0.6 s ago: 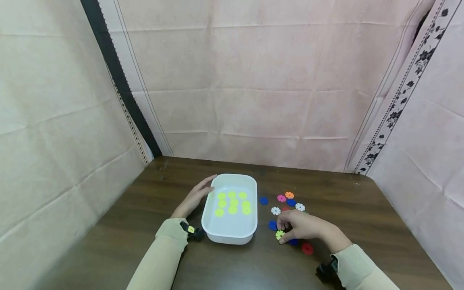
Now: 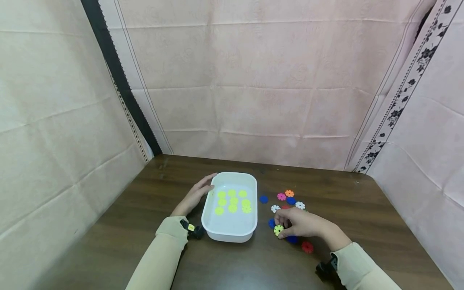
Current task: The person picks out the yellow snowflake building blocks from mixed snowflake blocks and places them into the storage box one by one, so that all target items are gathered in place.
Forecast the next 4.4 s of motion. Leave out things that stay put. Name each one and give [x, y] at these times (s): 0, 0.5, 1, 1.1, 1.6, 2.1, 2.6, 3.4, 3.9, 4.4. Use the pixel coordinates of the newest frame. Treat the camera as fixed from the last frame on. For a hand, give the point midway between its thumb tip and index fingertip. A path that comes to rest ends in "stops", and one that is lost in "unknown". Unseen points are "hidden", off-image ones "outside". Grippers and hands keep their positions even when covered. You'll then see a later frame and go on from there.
yellow snowflake block: [278, 230] [278, 230] [278, 230] [278, 230] [278, 224] [264, 206] [227, 192] [220, 217] [218, 219] [217, 220]
right hand: [276, 232] [275, 229] [275, 228] [275, 227] [274, 222] [260, 203] [225, 189] [217, 211] stops

